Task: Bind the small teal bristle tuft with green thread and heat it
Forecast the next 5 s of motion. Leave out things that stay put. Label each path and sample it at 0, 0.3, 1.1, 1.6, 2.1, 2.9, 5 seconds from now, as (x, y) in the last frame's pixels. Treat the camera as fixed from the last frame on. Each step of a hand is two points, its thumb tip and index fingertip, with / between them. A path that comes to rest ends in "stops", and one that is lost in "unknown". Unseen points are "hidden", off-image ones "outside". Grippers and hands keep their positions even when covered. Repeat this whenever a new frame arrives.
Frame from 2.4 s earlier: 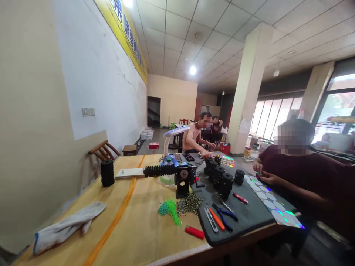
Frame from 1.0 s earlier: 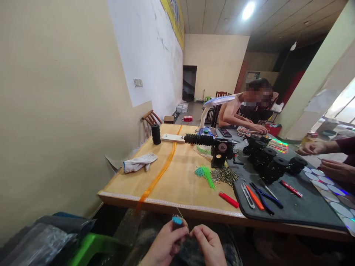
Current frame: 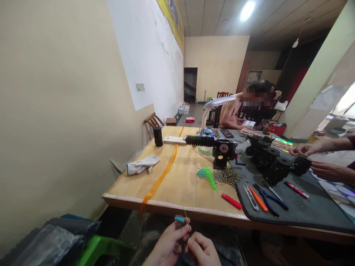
right hand: (189, 238)/(189, 254) (189, 238)/(188, 254) (189, 237)/(189, 252) (189, 237)/(189, 253) (189, 232)/(187, 244) (189, 228)/(188, 234) (187, 228)/(190, 233)

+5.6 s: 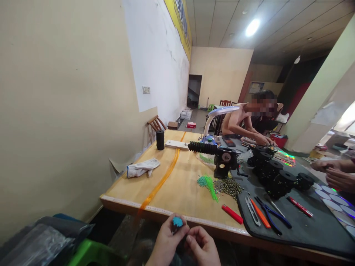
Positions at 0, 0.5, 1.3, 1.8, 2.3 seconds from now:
small teal bristle tuft: (177, 222) (177, 221) (178, 221) (181, 226) (185, 230)
thin green thread: (186, 224) (185, 223) (192, 224) (196, 225) (194, 224)

